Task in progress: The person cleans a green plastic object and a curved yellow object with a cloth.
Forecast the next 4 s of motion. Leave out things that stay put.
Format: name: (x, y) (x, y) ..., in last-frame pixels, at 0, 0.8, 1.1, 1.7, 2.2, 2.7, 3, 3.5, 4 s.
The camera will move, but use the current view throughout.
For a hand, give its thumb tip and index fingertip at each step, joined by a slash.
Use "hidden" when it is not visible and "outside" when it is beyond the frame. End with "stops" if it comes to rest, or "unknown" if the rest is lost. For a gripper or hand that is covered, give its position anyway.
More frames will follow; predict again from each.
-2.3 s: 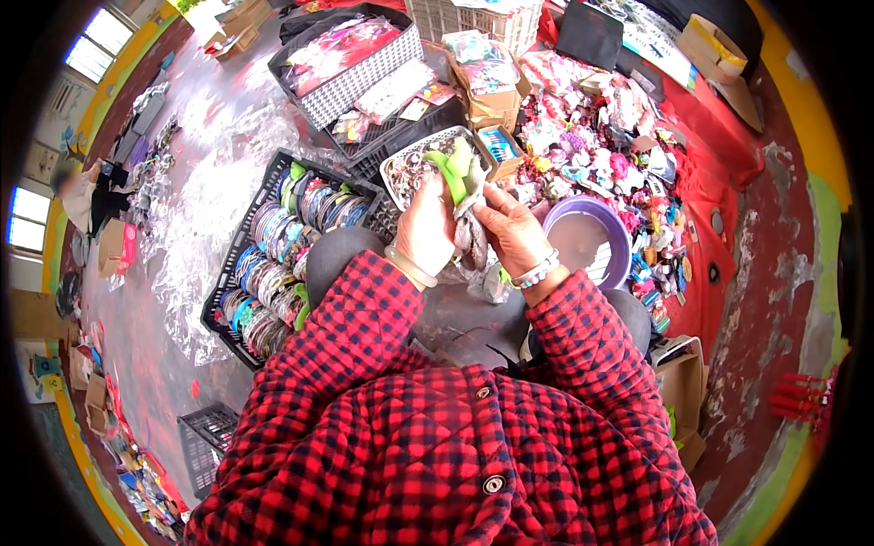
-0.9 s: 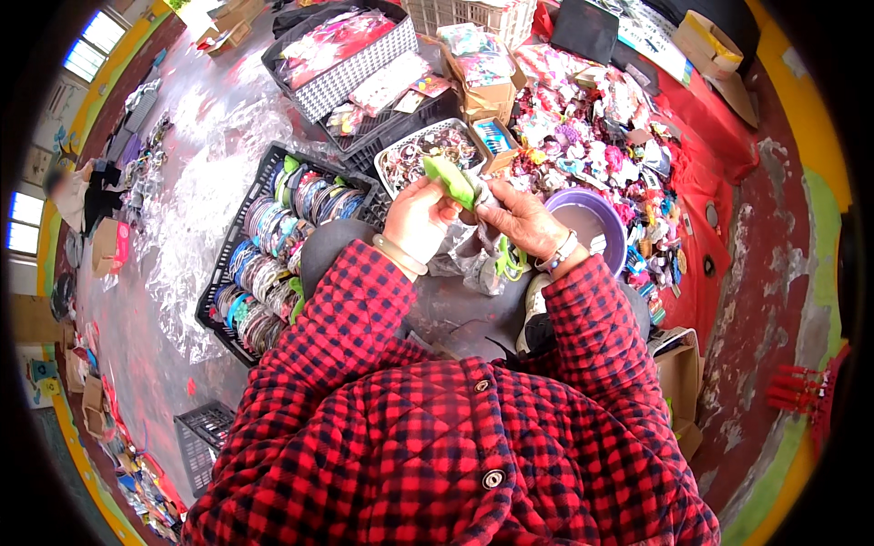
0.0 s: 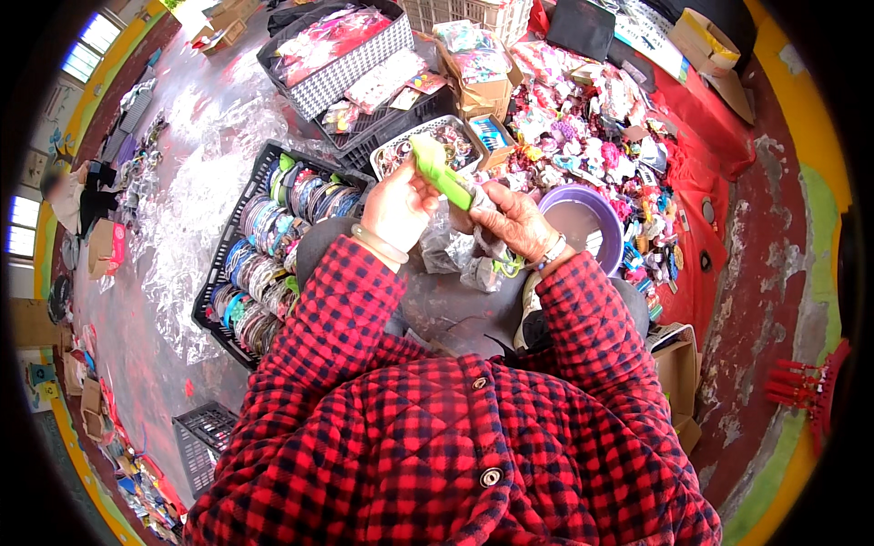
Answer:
green sprout headband: (442, 177) (424, 174) (443, 163) (427, 175) (439, 177) (431, 196) (441, 191) (453, 205) (431, 187)
grey cloth: (486, 225) (467, 232) (470, 229) (466, 232) (468, 233) (471, 233) (482, 226) (477, 205) (486, 232)
left hand: (414, 160)/(433, 158) (407, 156)/(424, 154) (450, 178)/(468, 176) (419, 160)/(435, 157) (440, 172)/(458, 173) (411, 156)/(430, 160) (422, 163)/(437, 163) (448, 180)/(459, 180) (404, 158)/(421, 158)
right hand: (476, 211)/(475, 208) (456, 220)/(458, 221) (469, 206)/(464, 202) (459, 214)/(454, 212) (466, 204)/(461, 209) (464, 221)/(461, 221) (475, 214)/(469, 206) (473, 207)/(477, 197) (475, 212)/(473, 211)

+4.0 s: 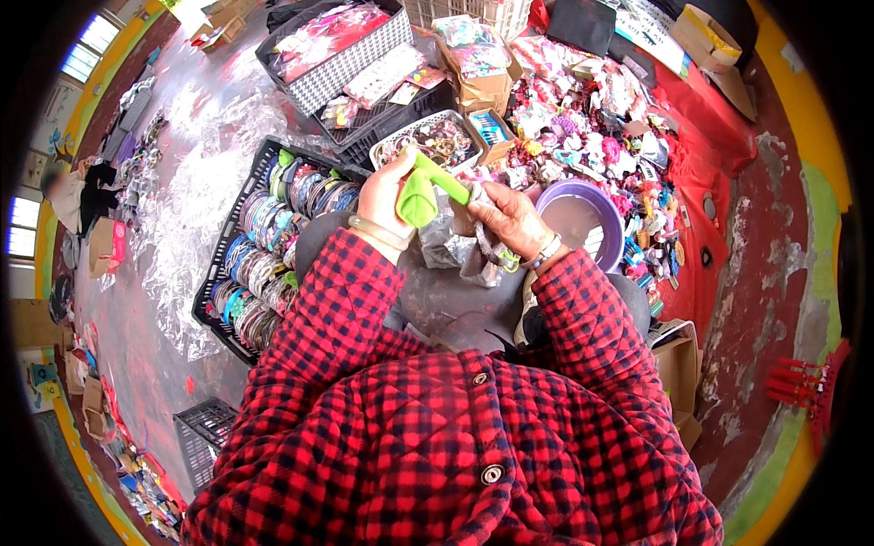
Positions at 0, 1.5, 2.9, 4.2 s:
green sprout headband: (429, 180) (461, 191) hidden (471, 226)
grey cloth: (485, 225) (513, 190) (481, 224) (504, 206)
left hand: (401, 151)/(419, 152) (452, 177)/(460, 171) (477, 238)/(493, 227) (480, 223)/(490, 214)
right hand: (474, 205)/(471, 204) (517, 170)/(519, 142) (481, 186)/(480, 197) (519, 161)/(497, 164)

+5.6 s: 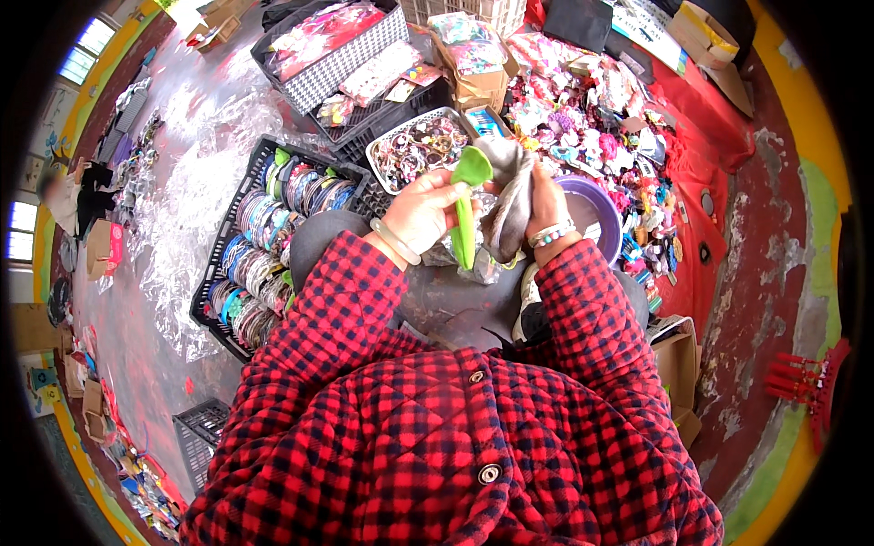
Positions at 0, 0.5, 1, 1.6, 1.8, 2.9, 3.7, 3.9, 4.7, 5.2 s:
green sprout headband: (466, 207) (453, 238) (469, 204) (456, 243) (458, 243) (457, 165) (475, 177) (450, 192) (440, 202) (451, 202)
grey cloth: (509, 198) (478, 221) (492, 215) (475, 197) (483, 199) (474, 202) (508, 196) (549, 166) (586, 239) (560, 237)
left hand: (461, 186)/(473, 176) (467, 205)/(480, 184) (467, 201)/(475, 182) (468, 212)/(479, 197) (471, 218)/(484, 201) (458, 184)/(466, 175) (469, 195)/(469, 194) (451, 177)/(458, 176) (433, 182)/(443, 184) (437, 192)/(446, 194)
right hand: (533, 154)/(504, 152) (470, 185)/(476, 169) (512, 161)/(493, 164) (472, 184)/(474, 175) (492, 175)/(483, 170) (483, 177)/(475, 159) (540, 156)/(518, 157) (577, 141)/(563, 136) (598, 228)/(597, 222) (557, 249)/(555, 220)

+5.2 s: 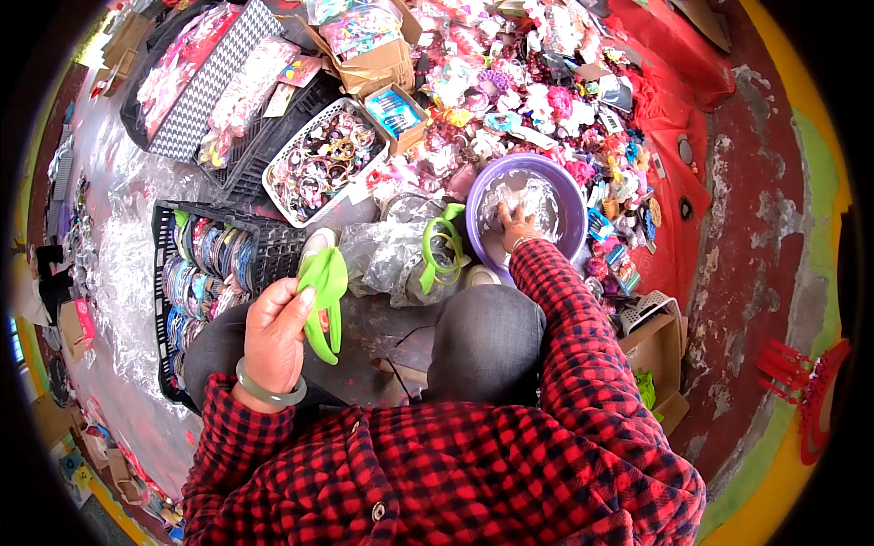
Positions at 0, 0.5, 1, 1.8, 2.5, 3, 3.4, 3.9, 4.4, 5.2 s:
grey cloth: (511, 225) (528, 231) (554, 222) (577, 214) (578, 206) (572, 210) (583, 217) (585, 221) (597, 216) (593, 202)
left hand: (304, 294)/(317, 290) (314, 294)/(327, 293) (321, 285)/(333, 282) (328, 276)/(338, 277) (333, 274)/(344, 274) stops
right hand: (509, 241)/(503, 204) (542, 226)/(537, 217) (573, 209)/(570, 203) (590, 189)/(588, 191) (593, 174)/(587, 190) (575, 202)/(582, 184) (596, 193)/(592, 195) (586, 203)/(590, 184) (601, 184)/(595, 175) (606, 160)/(594, 173)

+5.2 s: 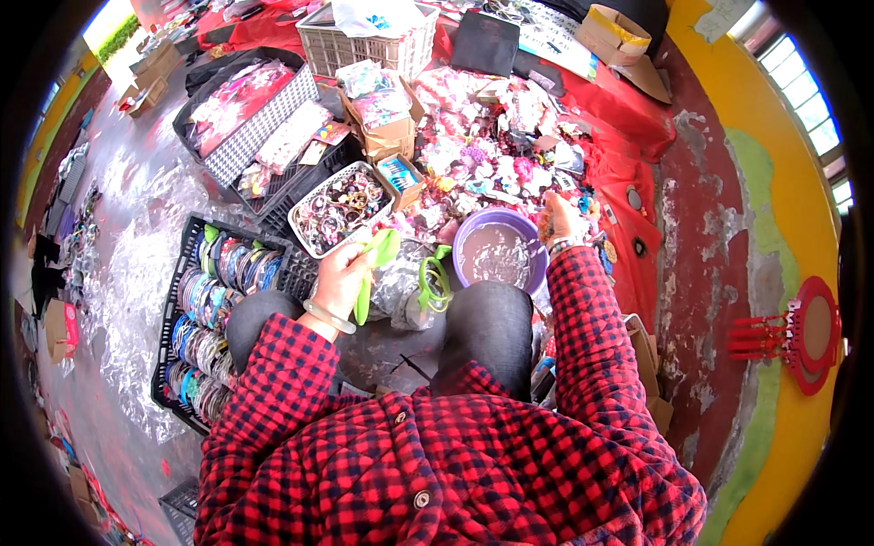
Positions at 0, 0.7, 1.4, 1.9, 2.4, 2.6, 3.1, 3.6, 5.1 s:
green sprout headband: (370, 270) (367, 270) (372, 265) (359, 269) (343, 251) (326, 239) (368, 239) (394, 254) (394, 258)
grey cloth: (545, 222) (547, 219) (529, 208) (396, 260) (396, 249) (384, 255) (394, 227) (439, 235) (408, 242)
left hand: (372, 253)/(374, 257) (372, 254)/(375, 256) (369, 244)/(374, 239) (367, 245)/(379, 233) (368, 266)/(366, 244) (343, 242)/(336, 236) (380, 274)/(390, 266) (392, 292)/(414, 287) (395, 280)/(408, 274)
right hand: (550, 191)/(543, 202) (546, 197)/(549, 206) (530, 182)/(519, 171) (403, 234)/(390, 228) (417, 249)/(419, 254) (409, 243)/(407, 255) (391, 263)/(388, 268) (402, 238)/(399, 224) (416, 198)/(398, 215)

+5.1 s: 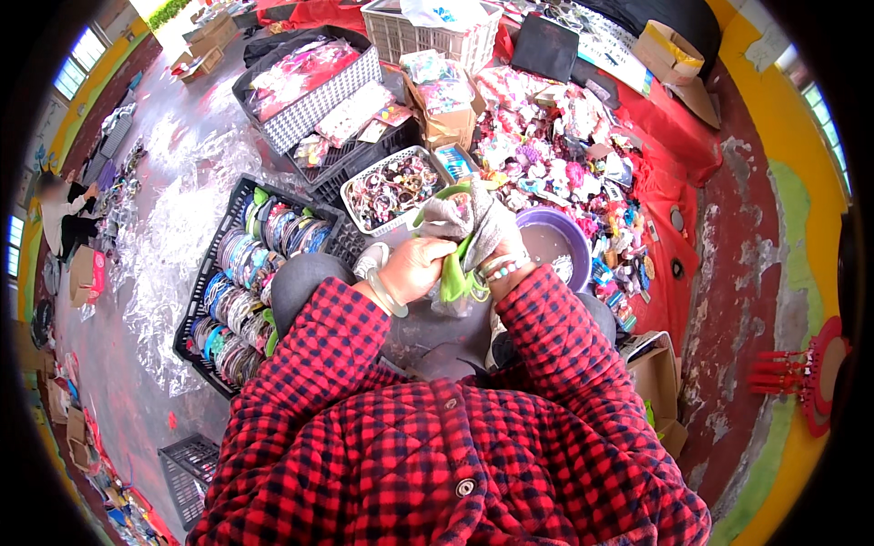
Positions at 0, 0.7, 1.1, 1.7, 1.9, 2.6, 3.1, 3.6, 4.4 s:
green sprout headband: (449, 235) (438, 229) (456, 241) (439, 213) (458, 187) (446, 182) (451, 182) (436, 187) (427, 204)
grey cloth: (466, 220) (466, 225) (482, 221) (466, 226) (462, 230) (453, 233) (457, 226) (475, 212) (467, 212)
left hand: (446, 256)/(460, 252) (435, 251)/(446, 245) (437, 271)/(456, 257) (445, 256)/(446, 248) (438, 245)/(438, 239) (425, 234)/(430, 231) (432, 245)/(439, 239) (438, 240)/(428, 237) (435, 223)/(439, 213)
right hand: (477, 180)/(459, 192) (467, 189)/(446, 194) (484, 185)/(473, 187) (466, 199)/(454, 200) (451, 201)/(446, 204) (436, 211)/(428, 211) (449, 195)/(437, 194) (490, 169)/(448, 171) (455, 201)/(458, 186)

